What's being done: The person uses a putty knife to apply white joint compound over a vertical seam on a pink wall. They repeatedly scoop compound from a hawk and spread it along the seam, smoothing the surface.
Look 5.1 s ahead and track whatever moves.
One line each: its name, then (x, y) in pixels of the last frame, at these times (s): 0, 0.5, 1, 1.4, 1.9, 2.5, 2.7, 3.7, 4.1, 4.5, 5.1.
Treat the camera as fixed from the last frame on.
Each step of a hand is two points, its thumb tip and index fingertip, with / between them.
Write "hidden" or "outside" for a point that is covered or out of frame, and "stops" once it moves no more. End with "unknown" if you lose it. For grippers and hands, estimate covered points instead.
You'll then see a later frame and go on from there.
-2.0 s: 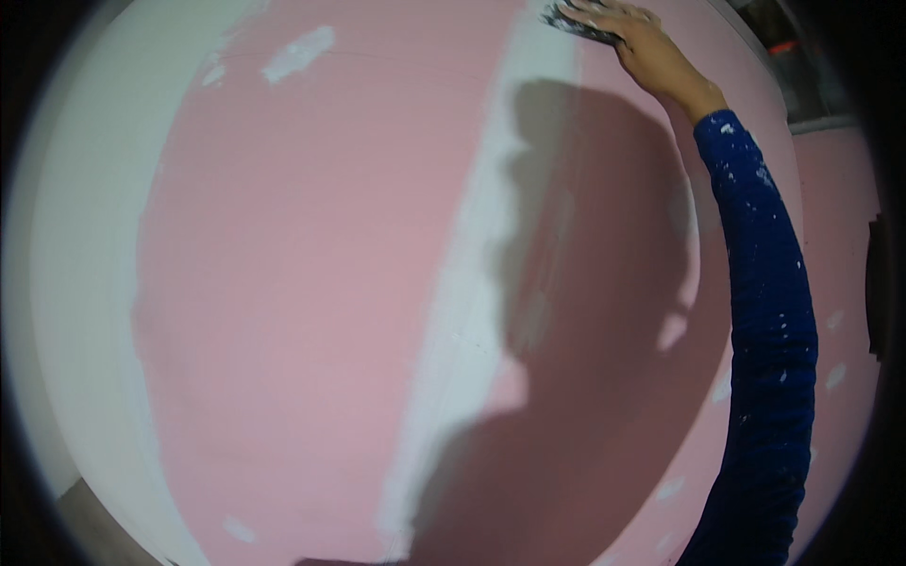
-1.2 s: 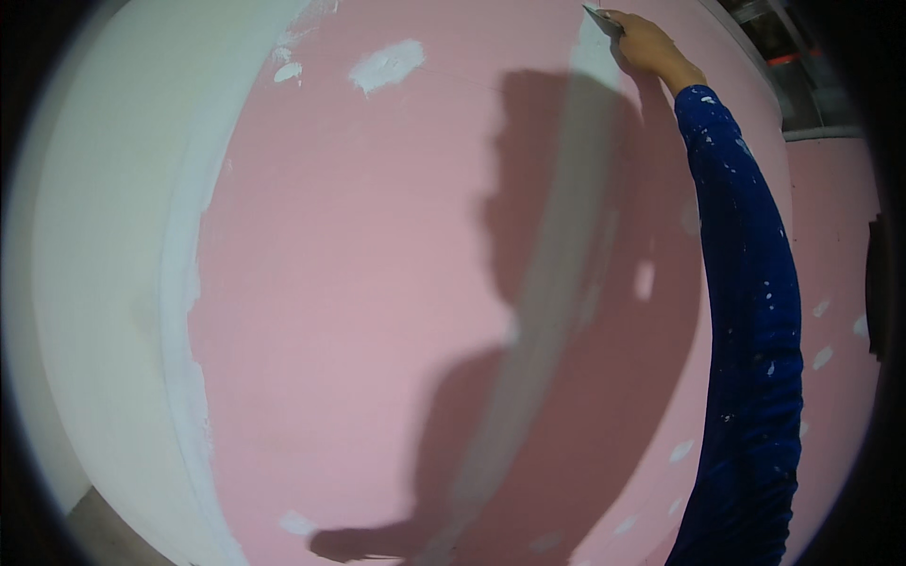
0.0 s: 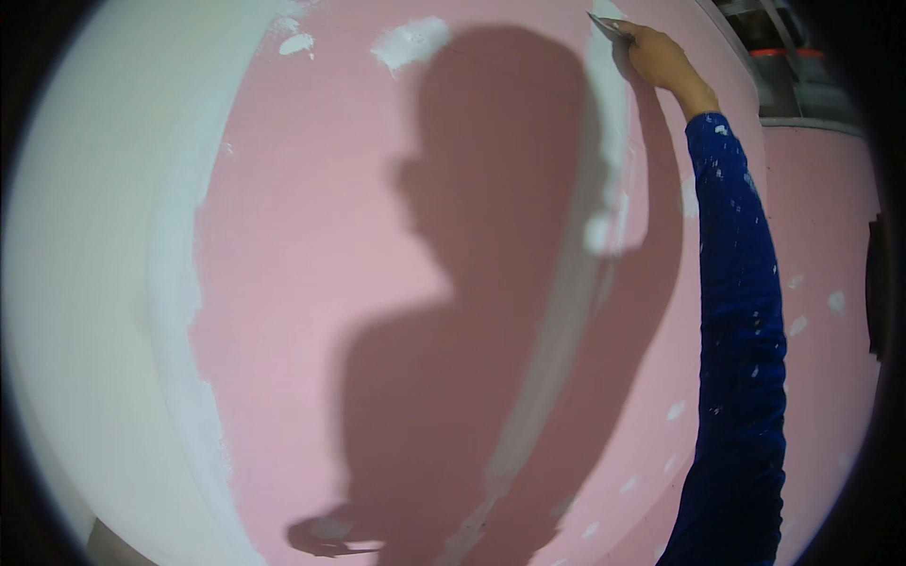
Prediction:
dark rectangular steel scraper: (609, 28) (640, 58) (608, 11) (609, 21) (631, 2) (654, 59) (692, 106) (697, 509) (708, 485) (726, 473) (753, 461)
wide putty knife with white-caked handle: hidden hidden hidden hidden hidden hidden outside (715, 546) (715, 556) outside (750, 521)
left hand: outside outside outside outside outside outside outside (741, 551)/outside outside outside (770, 542)/(743, 544)
right hand: (628, 44)/(609, 24) (675, 75)/(639, 44) (636, 27)/(601, 9) (628, 26)/(595, 12) (654, 14)/outside (676, 76)/(655, 51) (708, 123)/(691, 98) (702, 503)/(706, 510) (716, 480)/(718, 494) (740, 482)/(739, 505) (769, 470)/(771, 484)

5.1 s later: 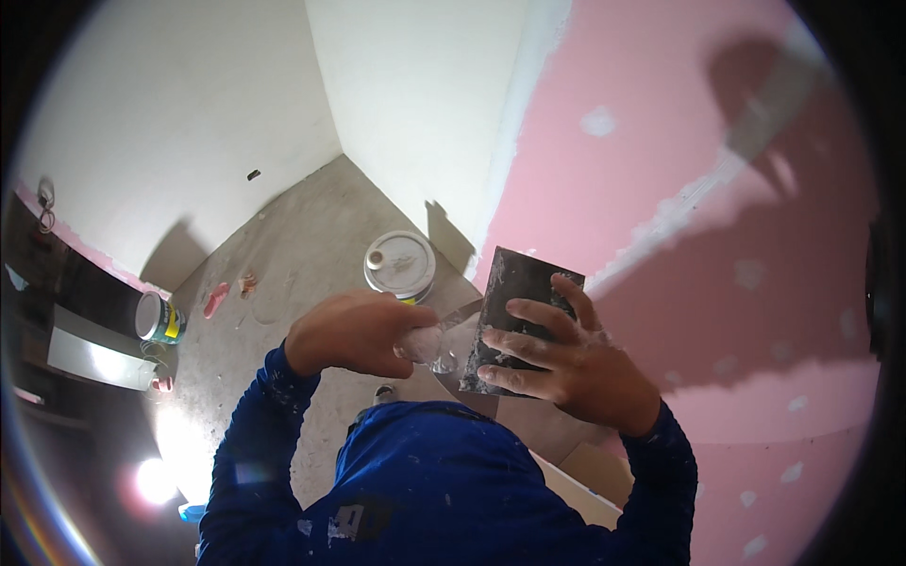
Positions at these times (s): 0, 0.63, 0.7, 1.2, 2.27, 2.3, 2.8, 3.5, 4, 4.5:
dark rectangular steel scraper: (525, 323) (587, 351) (572, 355) (586, 300) (613, 246) (614, 245) (627, 238) (629, 254) (703, 215) (669, 207)
wide putty knife with white-caked handle: (453, 348) (520, 339) (520, 331) (513, 246) (465, 179) (466, 178) (468, 187) (466, 190) (462, 187) (458, 185)
left hand: (402, 362)/(422, 329) (484, 368)/(490, 338) (486, 362)/(493, 334) (473, 252)/(485, 234) (439, 182)/(449, 178) (439, 181)/(449, 177) (441, 188)/(452, 186) (440, 191)/(448, 189) (437, 191)/(445, 189) (433, 187)/(439, 186)
right hand: (520, 380)/(492, 373) (583, 383)/(581, 341) (566, 387)/(568, 346) (580, 321)/(579, 286) (626, 261)/(630, 255) (627, 258)/(631, 253) (652, 246)/(646, 247) (643, 259)/(648, 257) (714, 216)/(708, 220) (648, 205)/(675, 215)

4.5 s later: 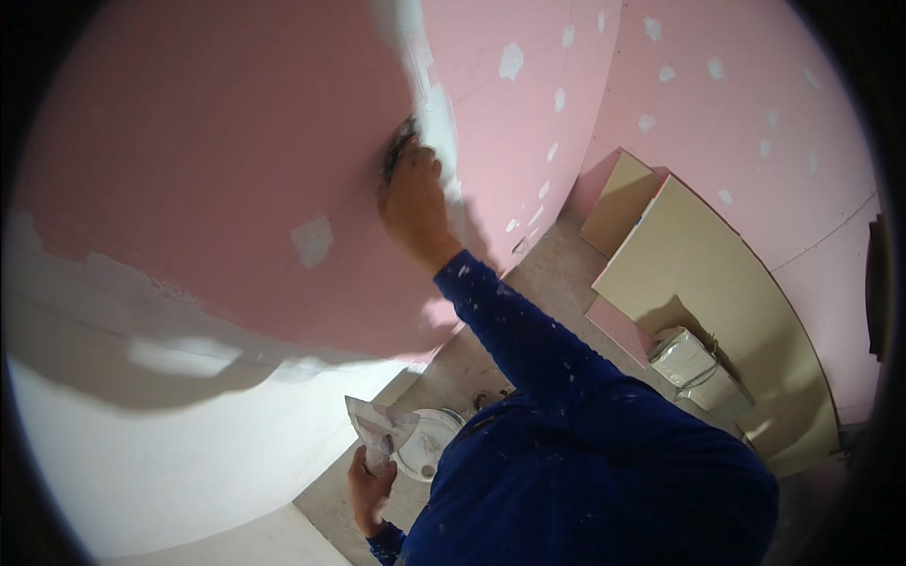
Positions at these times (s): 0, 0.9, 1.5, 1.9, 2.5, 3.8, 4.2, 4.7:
dark rectangular steel scraper: (399, 147) (414, 73) (389, 106) (439, 165) (457, 93) (433, 39) (390, 98) (437, 124)
wide putty knife with white-caked handle: (378, 432) (390, 425) (387, 429) (389, 417) (391, 419) (397, 421) (398, 417) (402, 426)
left hand: (393, 464)/(382, 452) (402, 460)/(387, 445) (400, 462)/(386, 448) (401, 455)/(385, 438) (405, 456)/(388, 439) (409, 458)/(393, 442) (407, 456)/(392, 437) (412, 464)/(396, 446)
right hand: (396, 180)/(412, 139) (425, 57)/(417, 69) (388, 143)/(402, 105) (447, 144)/(436, 138) (451, 97)/(455, 89) (423, 66)/(429, 58) (394, 120)/(388, 87) (452, 145)/(416, 108)

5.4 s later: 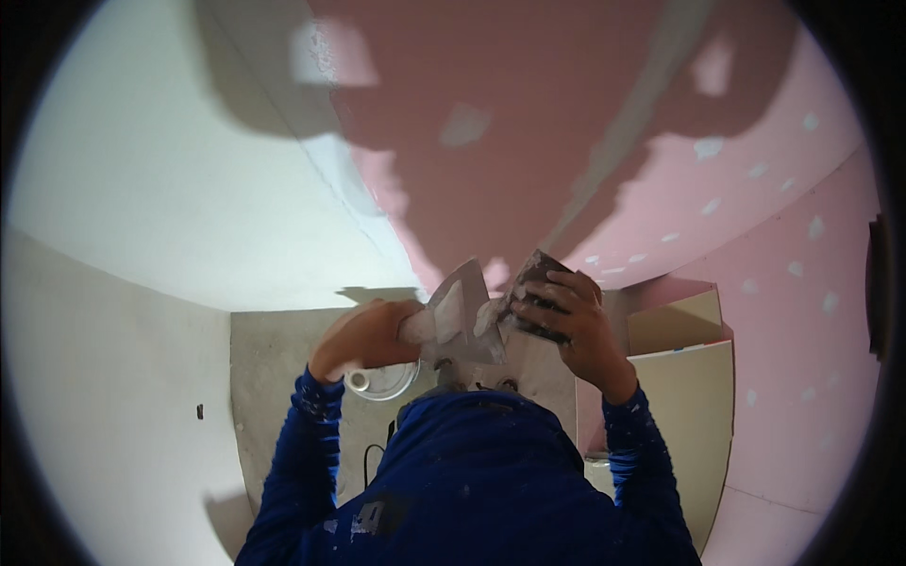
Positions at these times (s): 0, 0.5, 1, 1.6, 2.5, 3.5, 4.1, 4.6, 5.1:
dark rectangular steel scraper: (544, 296) (552, 317) (583, 289) (556, 188) (548, 202) (587, 176) (563, 204) (599, 169) (579, 159)
wide putty knife with white-caked handle: (457, 317) (468, 327) (409, 293) (423, 222) (431, 218) (426, 218) (430, 227) (437, 236) (425, 230)
left hand: (415, 350)/(418, 315) (415, 355)/(422, 318) (373, 324)/(382, 297) (384, 232)/(406, 213) (389, 219)/(413, 208) (386, 224)/(408, 209) (389, 229)/(412, 216) (392, 238)/(417, 223) (385, 237)/(406, 223)
right hand: (558, 320)/(523, 301) (556, 356)/(518, 353) (596, 296)/(591, 276) (544, 202)/(561, 191) (552, 198)/(545, 198) (564, 189)/(596, 181) (568, 200)/(564, 202) (602, 172)/(598, 181) (550, 169)/(593, 157)

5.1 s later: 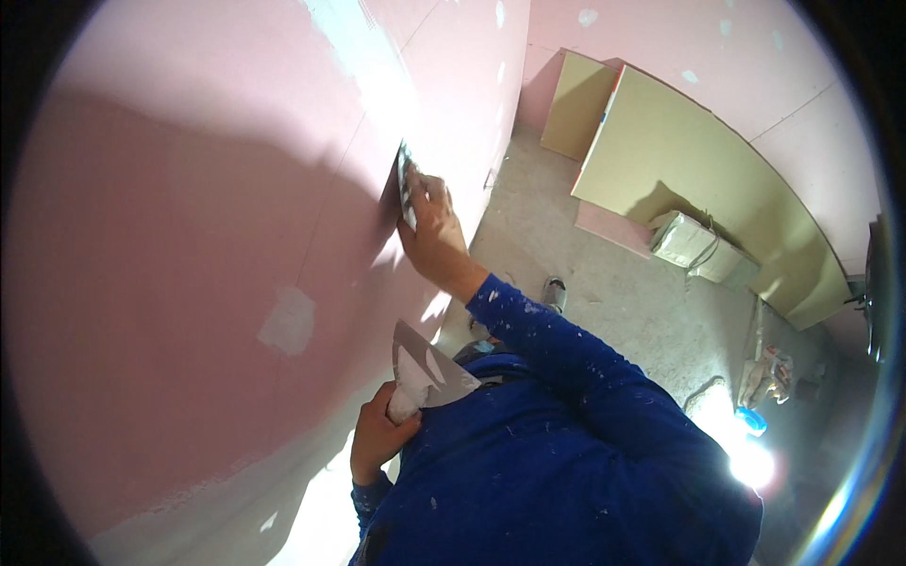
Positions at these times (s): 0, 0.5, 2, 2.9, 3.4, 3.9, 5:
dark rectangular steel scraper: (406, 184) (442, 191) (374, 26) (432, 176) (250, 24) outside (206, 77)
wide putty knife with white-caked handle: (423, 374) (434, 364) (433, 359) (436, 353) stops
left hand: (421, 417)/(409, 386) (425, 410)/(413, 376) (425, 405)/(413, 371) (426, 398)/(416, 365) stops
right hand: (405, 222)/(410, 168) (449, 184)/(442, 185) (396, 59)/(398, 40) (434, 157)/(430, 162) (263, 7)/(277, 8) (272, 32)/outside (258, 175)/(242, 61)

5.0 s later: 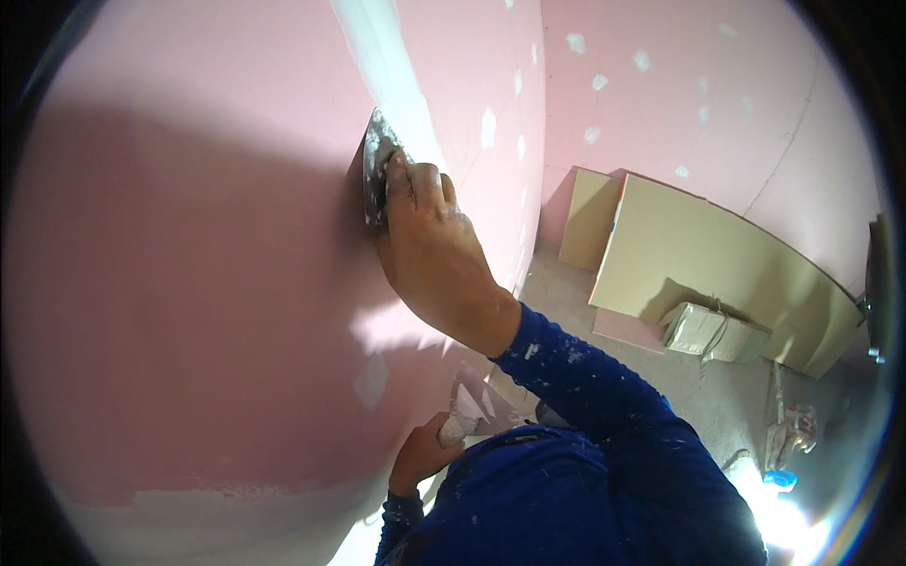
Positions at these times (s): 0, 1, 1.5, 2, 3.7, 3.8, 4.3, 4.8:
dark rectangular steel scraper: (379, 167) (470, 248) (533, 314) (590, 364) (466, 346) (465, 353) (465, 325) (481, 314)
wide putty knife with white-caked handle: (474, 409) (472, 414) (474, 414) (532, 401) (461, 423) (463, 421) (445, 423) (442, 425)
left hand: (463, 447)/(455, 418) (461, 452)/(451, 423) (463, 447)/(451, 418) (507, 447)/(502, 412) (459, 454)/(449, 435) (457, 449)/(448, 430) (443, 452)/(434, 430) (439, 453)/(430, 432)
right hand: (399, 233)/(403, 167) (478, 270)/(451, 248) (539, 330)/(520, 312) (610, 400)/(581, 409) (464, 365)/(470, 334) (471, 372)/(471, 343) (472, 331)/(468, 315) (487, 333)/(485, 308)

